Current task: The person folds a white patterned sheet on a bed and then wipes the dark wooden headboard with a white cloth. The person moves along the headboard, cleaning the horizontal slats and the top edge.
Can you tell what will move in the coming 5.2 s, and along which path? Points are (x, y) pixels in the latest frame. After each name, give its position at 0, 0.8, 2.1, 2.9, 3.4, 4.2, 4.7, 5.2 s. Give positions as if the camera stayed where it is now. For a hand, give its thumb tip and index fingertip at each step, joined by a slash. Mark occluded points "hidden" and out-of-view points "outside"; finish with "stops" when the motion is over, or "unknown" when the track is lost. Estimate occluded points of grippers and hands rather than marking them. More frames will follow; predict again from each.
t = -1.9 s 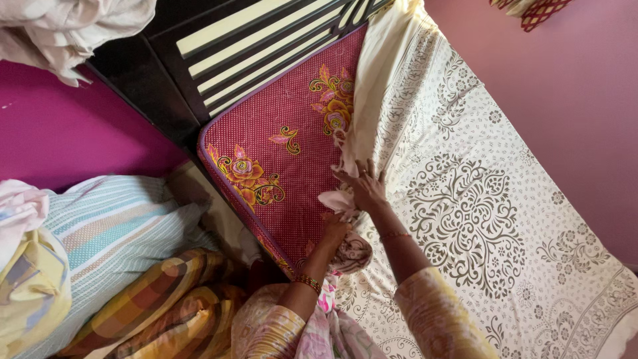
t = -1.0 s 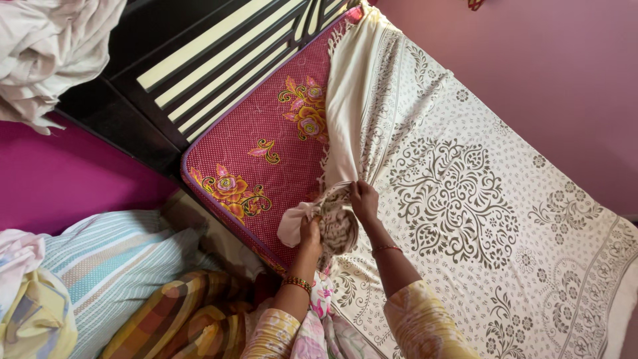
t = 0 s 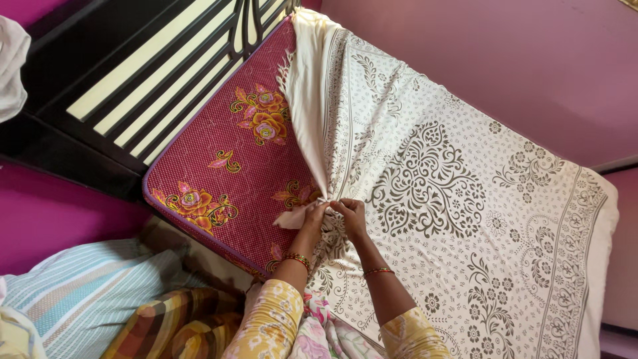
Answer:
white patterned bedsheet: (444, 194) (450, 167) (461, 202) (463, 197) (457, 206) (456, 220) (487, 227) (491, 251)
left hand: (329, 200)/(330, 201) (352, 216)/(351, 206) (351, 196)/(349, 202) (352, 233)/(356, 219) (343, 200)/(338, 202) (364, 214)/(355, 205) (374, 250)/(367, 221) (367, 232)/(348, 219)
right hand: (333, 203)/(332, 211) (339, 165)/(340, 137) (360, 198)/(356, 194) (386, 187)/(405, 170) (384, 197)/(389, 188) (371, 206)/(371, 203) (406, 206)/(394, 194) (431, 214)/(430, 209)

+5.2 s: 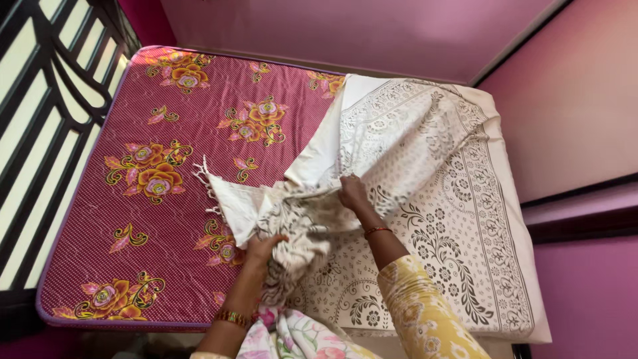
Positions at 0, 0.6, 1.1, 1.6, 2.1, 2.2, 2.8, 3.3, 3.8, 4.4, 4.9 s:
white patterned bedsheet: (404, 199) (404, 215) (402, 234) (406, 249) (397, 244) (401, 244) (405, 244) (398, 245) (365, 234) (347, 232) (370, 235)
left hand: (287, 240)/(267, 235) (308, 237)/(310, 238) (318, 220)/(322, 219) (336, 229)/(352, 231) (301, 246)/(304, 235) (304, 257)/(301, 245) (315, 254)/(329, 259) (301, 244)/(306, 233) (262, 223)/(260, 214) (236, 213)/(221, 207) (268, 228)/(269, 223)
right hand: (344, 191)/(342, 186) (305, 259)/(303, 254) (353, 290)/(358, 274) (306, 300)/(331, 301) (398, 298)/(413, 307) (404, 280)/(423, 285) (319, 296)/(353, 258) (349, 303)/(384, 273) (398, 251)/(424, 228) (357, 240)/(366, 243) (311, 223)/(318, 197)

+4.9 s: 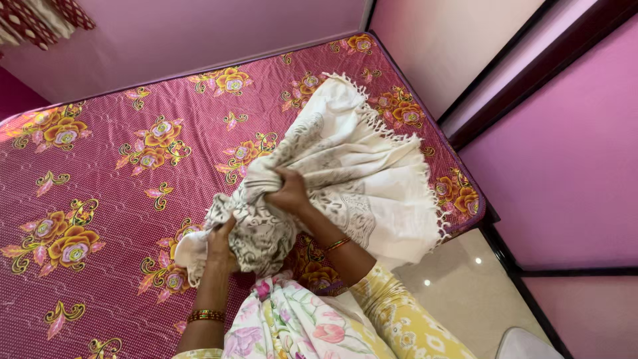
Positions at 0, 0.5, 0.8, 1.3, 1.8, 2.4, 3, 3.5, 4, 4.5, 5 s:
white patterned bedsheet: (329, 184) (315, 189) (298, 195) (273, 210) (149, 293) outside outside outside outside outside outside
left hand: (233, 217)/(235, 214) (243, 215)/(253, 209) (227, 215)/(236, 209) (192, 231)/(205, 216) (87, 347)/(96, 318) outside outside outside outside outside outside
right hand: (268, 194)/(267, 169) (252, 236)/(247, 177) (285, 231)/(298, 175) (305, 244)/(336, 198) (230, 223)/(240, 187) (133, 301)/(133, 259) outside outside outside outside outside

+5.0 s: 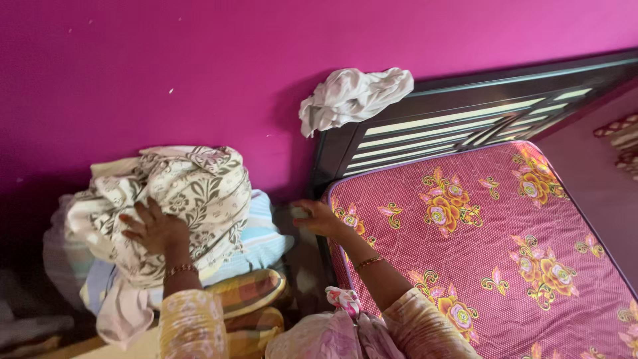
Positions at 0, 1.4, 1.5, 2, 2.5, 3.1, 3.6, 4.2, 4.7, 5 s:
white patterned bedsheet: (169, 207) (235, 165) stops
white cleaning cloth: (352, 98) (352, 98) (352, 98) (350, 109) (348, 160) (408, 111) (394, 86) (471, 74) (549, 80) (576, 81)
left hand: (170, 217)/(145, 198) (341, 128)/(330, 89) (349, 112)/(342, 67) (334, 133)/(349, 118) (354, 179)/(358, 168) (397, 137)/(414, 119) (373, 105)/(387, 91) (442, 90)/(456, 72) (515, 106)/(548, 83) (546, 104)/(580, 83)
right hand: (294, 224)/(293, 204) (376, 136)/(388, 117) (377, 107)/(391, 86) (361, 121)/(363, 99) (358, 166)/(365, 161) (419, 134)/(426, 123) (390, 82)/(420, 74) (458, 71)/(502, 58) (529, 80)/(577, 61) (555, 80)/(600, 60)

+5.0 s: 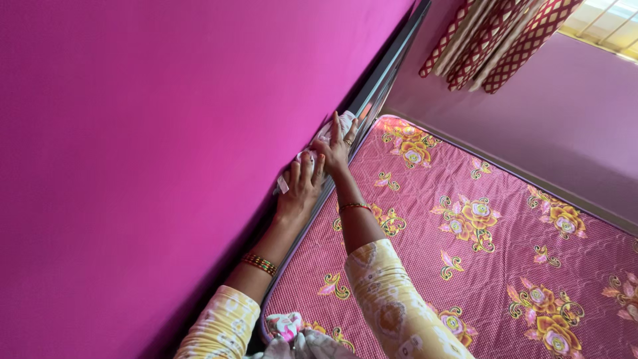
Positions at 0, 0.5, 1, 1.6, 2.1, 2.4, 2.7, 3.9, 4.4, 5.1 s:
white cleaning cloth: (319, 148) (341, 135) (356, 113) (371, 118) (342, 134) (312, 145) (276, 166) (166, 305) (162, 329) (141, 277)
left hand: (310, 179)/(317, 152) (331, 162)/(338, 138) (351, 143)/(354, 117) (371, 150)/(379, 125) (341, 167)/(348, 143) (310, 173)/(317, 150) (280, 186)/(285, 163) (178, 335)/(178, 322) (169, 346)/(169, 336) (153, 313)/(142, 290)
right hand: (316, 144)/(337, 113) (333, 134)/(352, 103) (346, 118)/(366, 86) (369, 114)/(398, 107) (344, 131)/(366, 131) (318, 139)/(340, 139) (295, 164)/(293, 164) (203, 303)/(207, 279) (194, 331)/(181, 310) (165, 284)/(181, 245)

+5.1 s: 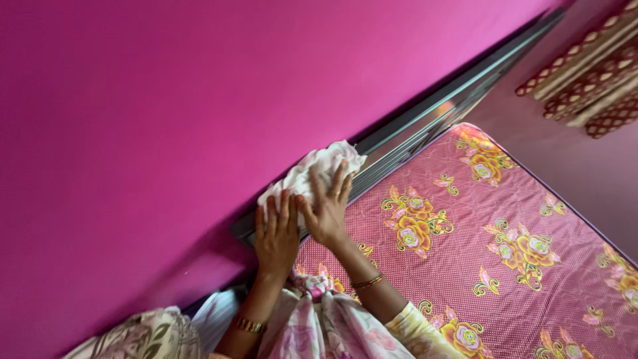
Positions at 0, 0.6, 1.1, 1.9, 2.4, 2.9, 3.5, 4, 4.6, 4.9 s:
white cleaning cloth: (311, 177) (399, 137) (448, 108) (483, 82) (500, 65) (521, 49) (508, 52) (516, 84) (424, 173) (382, 166)
left hand: (293, 214)/(293, 191) (373, 177)/(390, 142) (425, 135)/(442, 95) (469, 107)/(485, 66) (493, 88)/(508, 46) (504, 92)/(527, 37) (482, 84)/(511, 58) (506, 82)/(525, 58) (496, 112)/(516, 88) (408, 177)/(397, 178)
right hand: (303, 193)/(322, 163) (387, 134)/(413, 114) (439, 89)/(467, 74) (468, 71)/(494, 49) (488, 56)/(513, 35) (508, 46)/(530, 24) (535, 16)/outside (510, 66)/(528, 55) (422, 140)/(431, 133) (383, 165)/(389, 161)

